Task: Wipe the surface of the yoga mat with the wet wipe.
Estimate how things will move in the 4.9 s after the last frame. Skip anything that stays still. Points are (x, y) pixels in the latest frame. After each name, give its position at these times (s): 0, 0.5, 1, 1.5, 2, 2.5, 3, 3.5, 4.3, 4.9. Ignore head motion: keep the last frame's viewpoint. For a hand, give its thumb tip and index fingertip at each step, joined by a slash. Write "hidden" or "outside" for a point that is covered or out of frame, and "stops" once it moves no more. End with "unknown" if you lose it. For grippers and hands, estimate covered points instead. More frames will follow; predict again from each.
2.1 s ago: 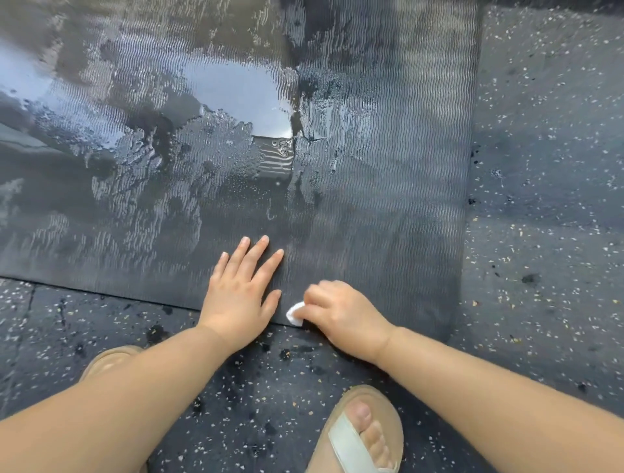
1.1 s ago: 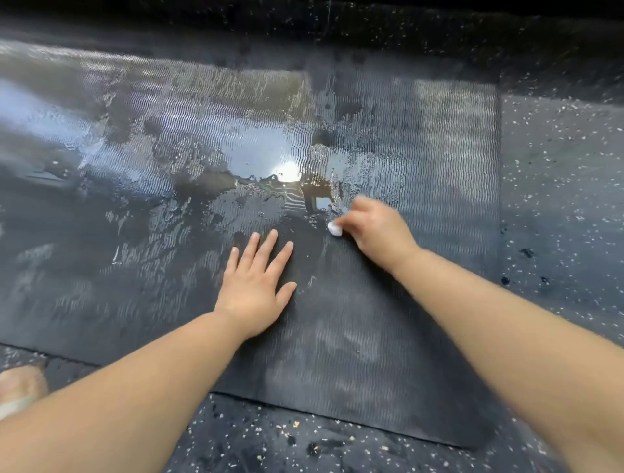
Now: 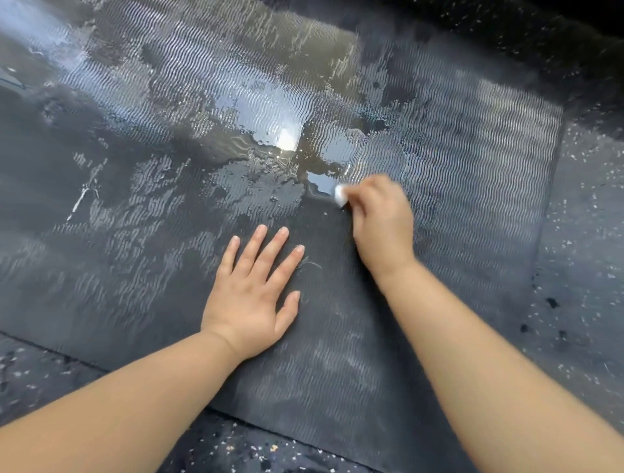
folded white wet wipe: (340, 195) (388, 158) (373, 306) (398, 186) (421, 68) (373, 168) (403, 44) (417, 14) (355, 84) (357, 167)
left hand: (294, 291)/(291, 251) (294, 290)/(290, 250) (326, 240)/(322, 209) (333, 196)/(321, 166) (332, 195)/(321, 168) (331, 197)/(321, 170) (330, 197)/(321, 173) (330, 196)/(321, 172) (317, 187)/(307, 162) (281, 256)/(281, 228)
right hand: (356, 198)/(348, 197) (396, 149)/(392, 147) (394, 300)/(374, 302) (415, 194)/(403, 189) (437, 60)/(425, 55) (386, 169)/(376, 164) (413, 39)/(407, 40) (427, 9)/(426, 15) (364, 90)/(356, 86) (364, 168)/(361, 165)

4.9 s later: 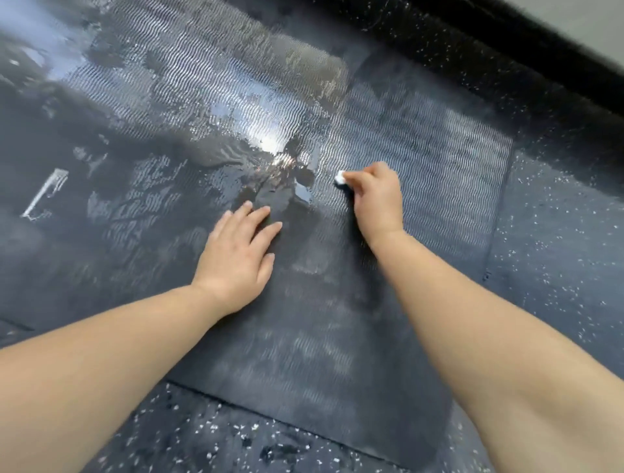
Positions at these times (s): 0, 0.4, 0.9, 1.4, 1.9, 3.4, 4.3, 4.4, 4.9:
folded white wet wipe: (340, 178) (270, 338) (329, 244) (329, 243) (258, 392) (210, 351) (248, 294) (266, 261) (269, 161)
left hand: (269, 253)/(270, 228) (247, 310)/(244, 279) (250, 309)/(246, 269) (250, 305)/(251, 258) (241, 305)/(254, 263) (231, 237)/(249, 202) (244, 217)/(257, 200) (241, 198)/(254, 181) (255, 137)/(259, 107)
right hand: (346, 179)/(344, 175) (276, 349)/(266, 342) (339, 256)/(327, 248) (349, 250)/(331, 240) (283, 392)/(261, 385) (232, 360)/(212, 351) (255, 309)/(248, 291) (269, 278)/(266, 258) (282, 170)/(274, 160)

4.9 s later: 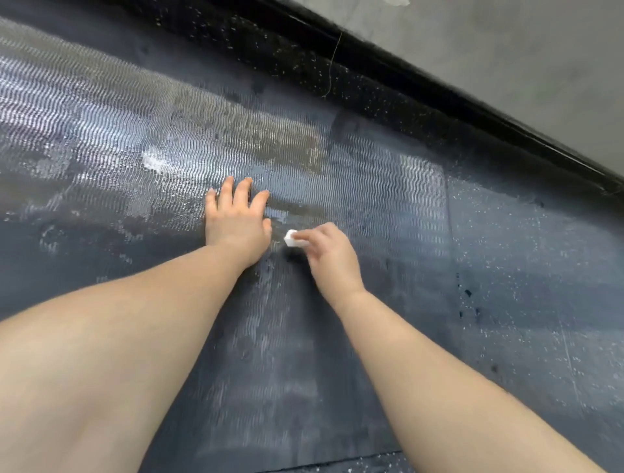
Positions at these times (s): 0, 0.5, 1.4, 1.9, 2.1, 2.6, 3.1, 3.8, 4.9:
folded white wet wipe: (293, 238) (304, 159) (320, 99) (333, 107) (327, 125) (318, 99) (292, 184) (290, 210) (307, 135)
right hand: (307, 245)/(295, 236) (304, 165)/(310, 167) (323, 102)/(320, 101) (337, 105)/(334, 104) (333, 132)/(325, 126) (319, 97)/(321, 98) (302, 187)/(287, 180) (300, 213)/(288, 205) (318, 140)/(309, 133)

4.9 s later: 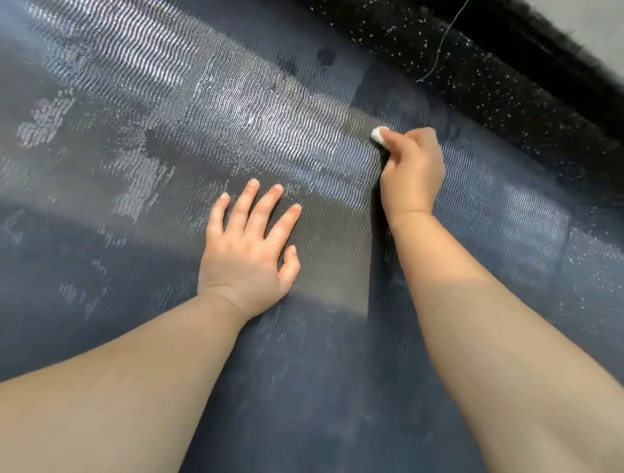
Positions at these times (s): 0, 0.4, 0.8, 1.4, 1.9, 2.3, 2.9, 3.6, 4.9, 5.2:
folded white wet wipe: (378, 135) (308, 336) (354, 264) (266, 472) (258, 426) (276, 372) outside outside (270, 234) (188, 400)
left hand: (287, 242)/(287, 205) (289, 244)/(287, 207) (287, 270)/(292, 221) (239, 381)/(262, 325) (240, 377)/(264, 323) (243, 373)/(265, 319) (233, 365)/(253, 311) (205, 348)/(226, 297) (192, 320)/(206, 268) (190, 317)/(203, 261)
right hand: (392, 144)/(382, 131) (316, 349)/(306, 342) (372, 271)/(361, 257) outside (277, 442)/(264, 434) (288, 377)/(278, 369) outside outside (283, 239)/(276, 228) (214, 402)/(192, 394)

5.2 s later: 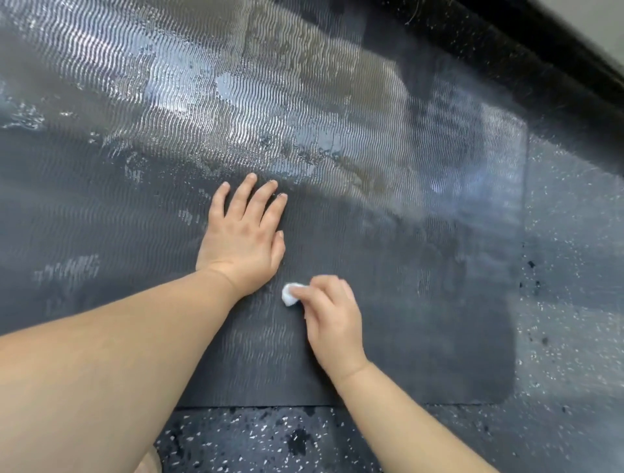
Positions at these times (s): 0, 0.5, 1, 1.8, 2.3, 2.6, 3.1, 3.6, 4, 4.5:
folded white wet wipe: (291, 294) (326, 130) (312, 259) (317, 162) (330, 34) (334, 62) (328, 110) outside (299, 121) (295, 47)
left hand: (280, 228)/(276, 187) (277, 227)/(274, 193) (281, 145)/(271, 108) (281, 144)/(269, 117) stops
right hand: (309, 293)/(295, 286) (341, 132)/(331, 126) (332, 256)/(313, 248) (328, 158)/(315, 155) (335, 48)/(327, 42) (332, 74)/(341, 82) (342, 118)/(328, 108) outside (316, 115)/(303, 111) (308, 54)/(295, 45)

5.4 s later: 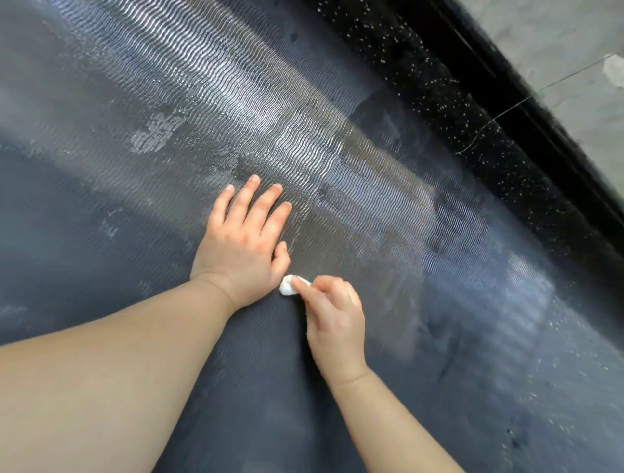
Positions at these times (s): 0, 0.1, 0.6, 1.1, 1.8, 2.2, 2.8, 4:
folded white wet wipe: (290, 285) (314, 248) (245, 344) (318, 255) (286, 286) outside (258, 358) (220, 348)
left hand: (279, 242)/(277, 206) (281, 242)/(276, 208) (282, 240)/(288, 197) (215, 320)/(242, 272) (182, 358)/(206, 304) (182, 369)/(205, 305) (190, 375)/(205, 328) (145, 382)/(187, 330)
right hand: (308, 294)/(293, 275) (330, 255)/(319, 241) (266, 358)/(249, 343) (328, 260)/(328, 249) (301, 290)/(293, 279) (225, 463)/(201, 466) (278, 366)/(266, 347) (232, 363)/(227, 351)

